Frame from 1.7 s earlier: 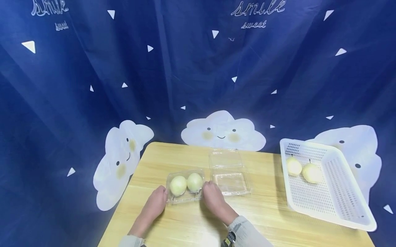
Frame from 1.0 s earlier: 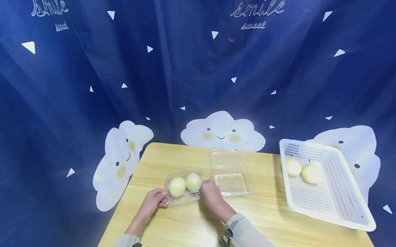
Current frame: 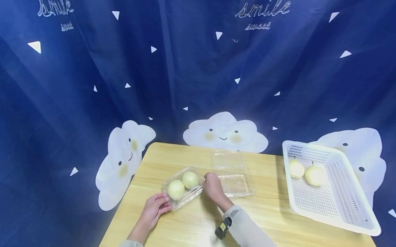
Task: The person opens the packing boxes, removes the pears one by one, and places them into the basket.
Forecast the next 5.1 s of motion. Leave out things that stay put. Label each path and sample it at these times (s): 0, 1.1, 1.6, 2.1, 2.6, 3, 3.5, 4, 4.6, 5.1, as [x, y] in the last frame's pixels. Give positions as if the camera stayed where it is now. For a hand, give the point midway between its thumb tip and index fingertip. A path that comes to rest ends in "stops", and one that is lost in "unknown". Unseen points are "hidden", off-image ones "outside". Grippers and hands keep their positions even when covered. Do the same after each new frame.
left hand: [166, 198] [173, 201] [174, 198] [175, 198] stops
right hand: [205, 182] [196, 189] [192, 191] [191, 194] stops

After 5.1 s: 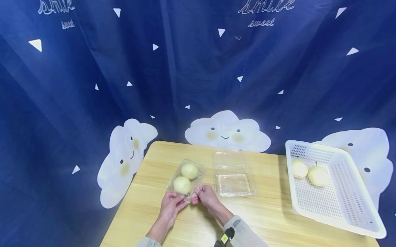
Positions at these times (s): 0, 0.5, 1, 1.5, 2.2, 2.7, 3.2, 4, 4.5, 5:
left hand: [178, 197] [179, 196] [180, 196] [179, 196] [180, 197] [180, 197] [178, 198] [175, 196] [173, 192] [170, 191]
right hand: [192, 194] [193, 193] [193, 193] [199, 189] [199, 186] [197, 188] [201, 185] [198, 187] [201, 187] [199, 190]

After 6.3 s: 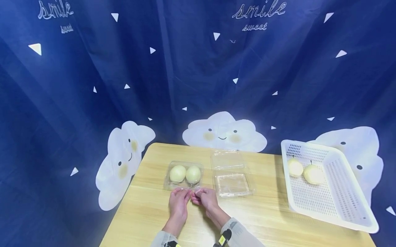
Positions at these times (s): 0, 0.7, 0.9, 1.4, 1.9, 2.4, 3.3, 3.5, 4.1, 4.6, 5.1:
right hand: [193, 194] [199, 190] [199, 188] [201, 185] [199, 185] [197, 188] [194, 186] [193, 187] [194, 186] [199, 184] [201, 180]

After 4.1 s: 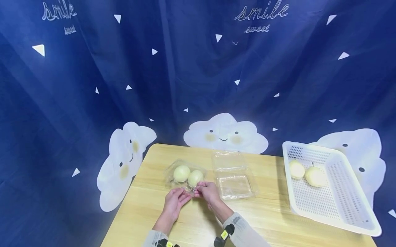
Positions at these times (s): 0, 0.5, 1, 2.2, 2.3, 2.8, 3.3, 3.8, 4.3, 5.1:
right hand: [195, 188] [200, 185] [202, 181] [203, 167] [204, 166] [205, 163] [206, 161] [206, 162] [203, 169] [203, 182]

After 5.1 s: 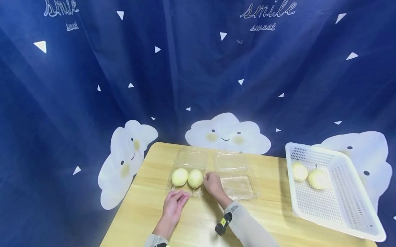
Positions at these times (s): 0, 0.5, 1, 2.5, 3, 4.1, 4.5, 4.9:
left hand: [180, 192] [175, 191] [166, 187] [167, 182] stops
right hand: [204, 182] [205, 182] [205, 182] [203, 182] [204, 181] [203, 178] [198, 177] [194, 181]

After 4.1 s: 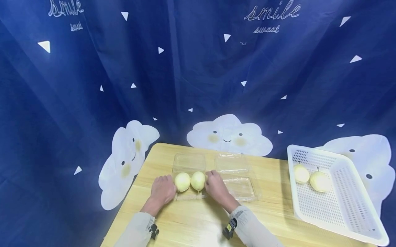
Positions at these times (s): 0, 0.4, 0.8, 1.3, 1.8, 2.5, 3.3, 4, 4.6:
pale yellow pear: [198, 181] [198, 181] [196, 180] [195, 181] [195, 181] [195, 180] [208, 174] [236, 170] [254, 173]
right hand: [205, 179] [200, 178] [196, 182] [196, 184] [196, 184] [197, 183] [209, 178] [238, 173] [257, 175]

